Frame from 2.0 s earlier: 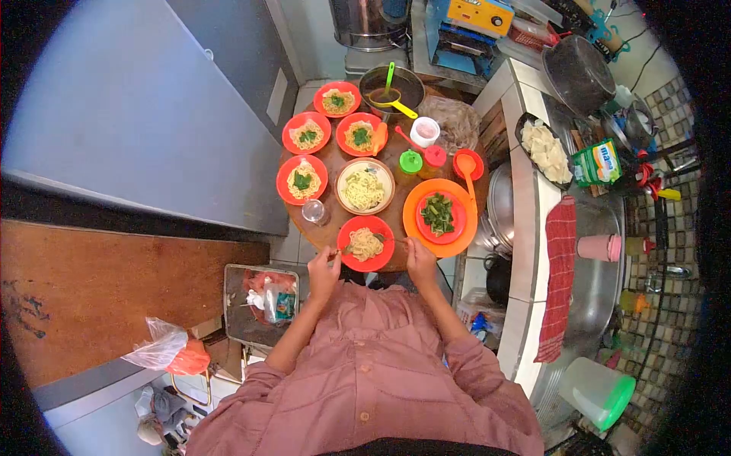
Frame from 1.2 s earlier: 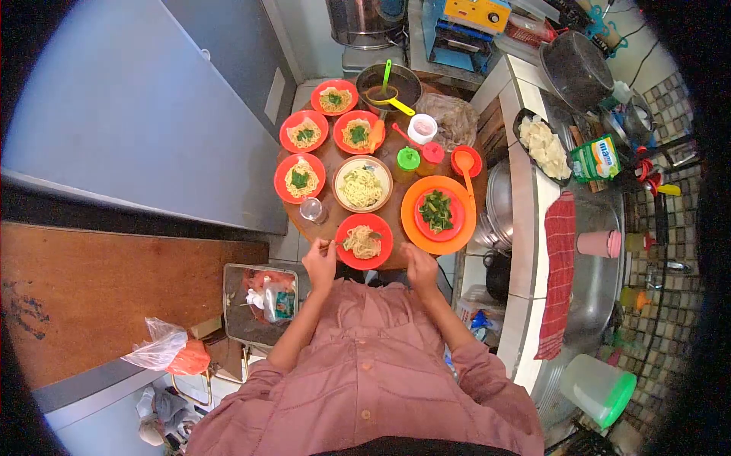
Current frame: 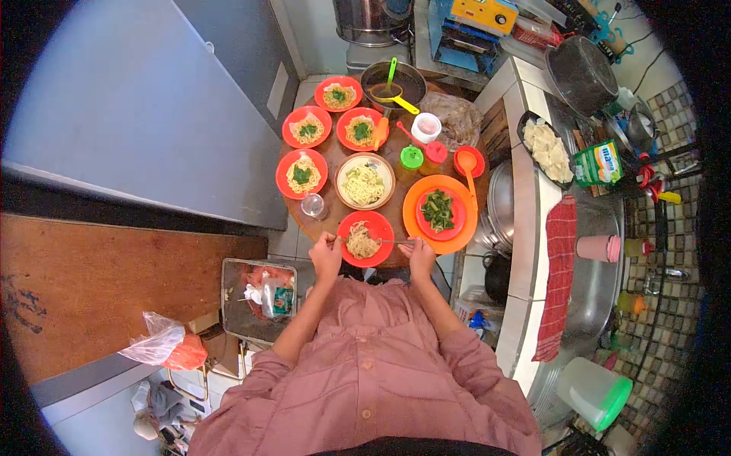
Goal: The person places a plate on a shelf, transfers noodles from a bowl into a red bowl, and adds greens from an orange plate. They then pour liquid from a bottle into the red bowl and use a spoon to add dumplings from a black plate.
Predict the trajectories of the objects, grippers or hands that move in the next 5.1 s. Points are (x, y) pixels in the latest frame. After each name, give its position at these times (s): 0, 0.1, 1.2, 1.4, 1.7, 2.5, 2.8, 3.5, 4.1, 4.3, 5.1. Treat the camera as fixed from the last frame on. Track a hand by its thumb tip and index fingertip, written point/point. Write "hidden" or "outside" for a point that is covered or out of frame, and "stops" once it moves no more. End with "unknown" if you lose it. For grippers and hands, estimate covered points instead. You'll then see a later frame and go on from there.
metal fork: (340, 238) (341, 237) (343, 246) (336, 253) (340, 249) (343, 236) (344, 240) (343, 238) (337, 242) (341, 243) (339, 248)
metal spoon: (391, 242) (390, 238) (386, 241) (393, 231) (382, 236) (388, 241) (389, 241) (379, 235) (396, 243) (393, 245) (380, 255)
right hand: (419, 236)/(408, 238) (420, 234)/(409, 237) (409, 243)/(403, 241) (413, 237)/(408, 235) (403, 231)/(395, 233) (414, 237)/(404, 239) (417, 243)/(409, 241) (405, 231)/(395, 232) (409, 254)/(409, 250) (411, 241)/(404, 244) (394, 259)/(393, 253)

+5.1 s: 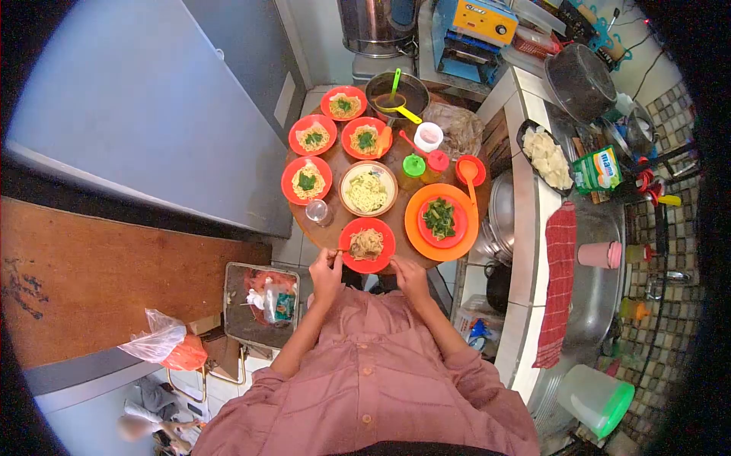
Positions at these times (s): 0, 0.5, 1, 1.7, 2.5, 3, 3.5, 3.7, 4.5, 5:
metal fork: (342, 252) (341, 255) (344, 251) (345, 257) (344, 247) (339, 240) (337, 233) (338, 235) (341, 235) (341, 240)
metal spoon: (382, 259) (387, 245) (373, 268) (386, 246) (386, 242) (391, 245) (375, 249) (377, 259) (388, 243) (381, 245)
left hand: (339, 253)/(335, 256) (337, 255)/(331, 260) (340, 252)/(336, 257) (342, 261)/(340, 262) (341, 250)/(336, 252) (335, 241)/(332, 243) (333, 232)/(328, 237) (333, 232)/(328, 236) (338, 236)/(332, 240) (337, 238)/(331, 243)
right hand: (395, 263)/(394, 257) (397, 253)/(396, 247) (380, 293)/(379, 283) (401, 252)/(401, 247) (416, 237)/(409, 239) (406, 245)/(405, 246) (393, 266)/(388, 256) (391, 277)/(384, 265) (417, 239)/(407, 242) (391, 252)/(391, 247)

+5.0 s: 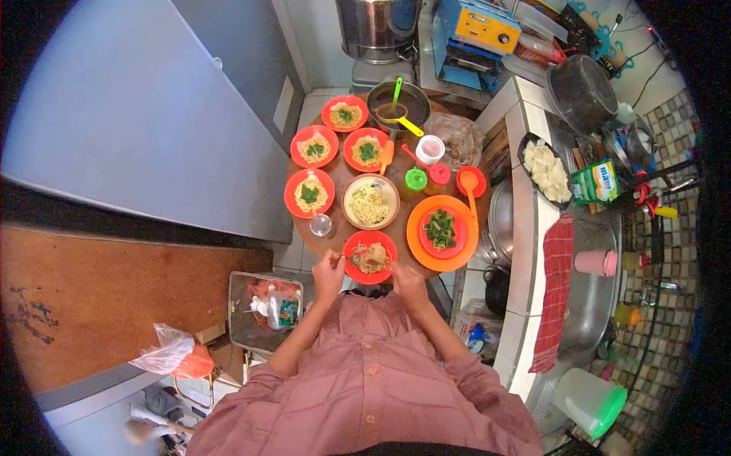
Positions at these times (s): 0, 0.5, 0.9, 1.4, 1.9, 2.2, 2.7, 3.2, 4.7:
right hand: (395, 269)/(395, 264) (411, 264)/(412, 261) (425, 257)/(415, 260) (433, 260)/(424, 261) (414, 268)/(407, 269) (422, 265)/(415, 265) (410, 259)/(405, 260) (419, 263)/(413, 263) (391, 280)/(390, 274)

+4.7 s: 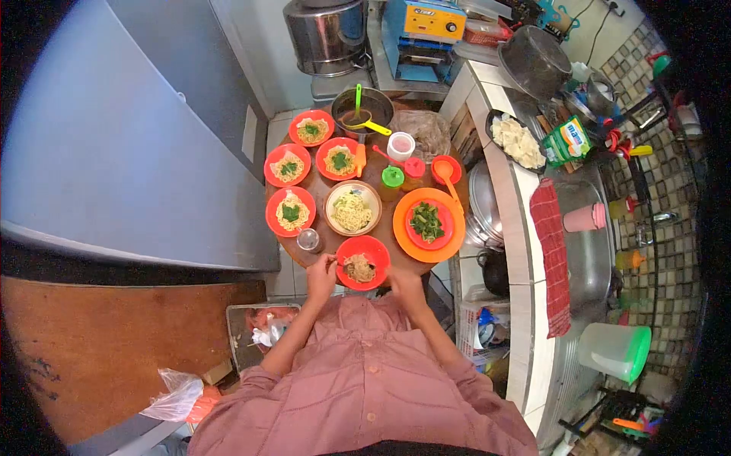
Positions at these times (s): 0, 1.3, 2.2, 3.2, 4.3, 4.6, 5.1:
metal spoon: (380, 268) (390, 252) stops
squeeze bottle with pink cap: (412, 173) (414, 173) (412, 263) (382, 286) (388, 289) (388, 290) (384, 282)
left hand: (335, 262)/(334, 257) (321, 267)/(322, 259) stops
right hand: (389, 278)/(387, 272) (405, 184)/(419, 165) (412, 270)/(416, 241) (373, 274)/(379, 282) (380, 273)/(382, 284) (381, 274)/(383, 285) (383, 264)/(379, 277)

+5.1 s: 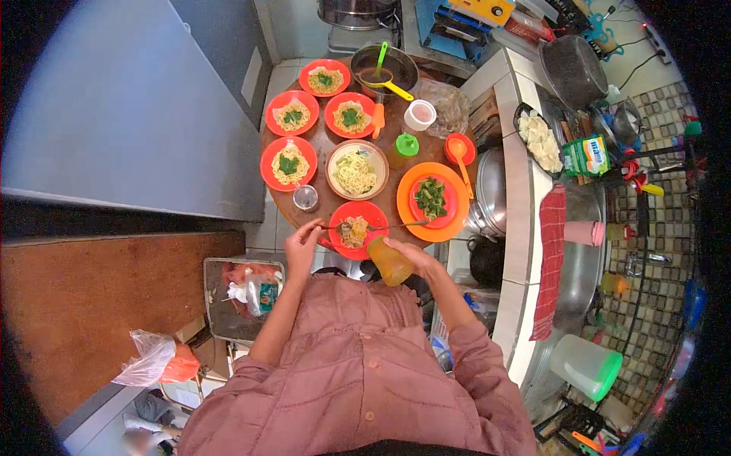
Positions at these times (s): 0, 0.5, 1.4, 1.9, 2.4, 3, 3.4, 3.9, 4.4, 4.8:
metal spoon: (394, 226) (394, 226) (394, 226) (394, 226) (394, 226) (399, 223) (388, 238) (391, 235) (382, 243) (387, 237)
squeeze bottle with pink cap: (388, 260) (384, 264) (404, 234) (447, 146) (439, 149) (432, 146) stops
left hand: (318, 229)/(321, 220) (317, 229)/(319, 222) (317, 226)/(320, 219) (318, 229)/(321, 222) (323, 227)/(326, 219) (332, 225)/(333, 218) (333, 230)/(333, 221) (331, 229)/(332, 221) (324, 226)/(325, 219) (332, 228)/(332, 221)
right hand: (387, 238)/(378, 250) (380, 245)/(376, 259) (404, 252)/(407, 220) (430, 149)/(453, 139) (437, 158)/(459, 151) (408, 221)/(409, 218) (402, 240)/(400, 235) (413, 233)/(408, 231) (399, 247)/(397, 243) (410, 235)/(404, 236)

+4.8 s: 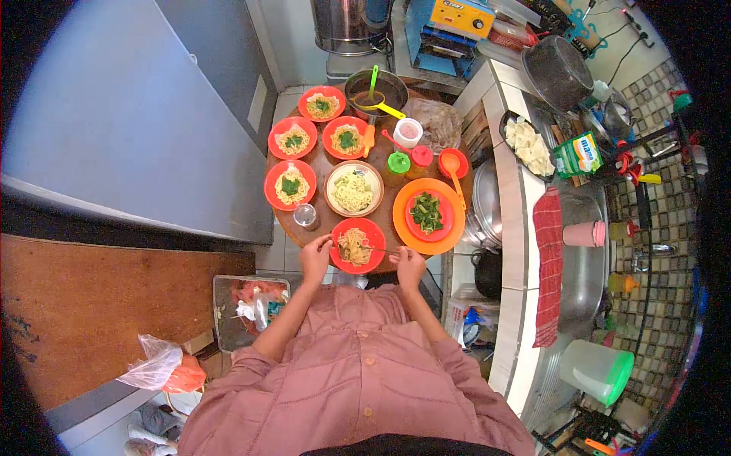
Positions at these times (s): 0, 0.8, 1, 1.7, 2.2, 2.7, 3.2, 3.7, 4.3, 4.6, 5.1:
metal spoon: (382, 250) (387, 245) (390, 237) (383, 236) (387, 247) (383, 244) (384, 241) (377, 251) (378, 253) (385, 243) (389, 248)
right hand: (404, 247)/(398, 249) (407, 241)/(403, 242) (411, 238)/(408, 238) (409, 236)/(406, 235) (411, 244)/(404, 246) (402, 244)/(400, 244) (412, 241)/(410, 240) (403, 253)/(401, 251) (395, 254)/(395, 251) (404, 241)/(400, 241) (403, 253)/(403, 250)

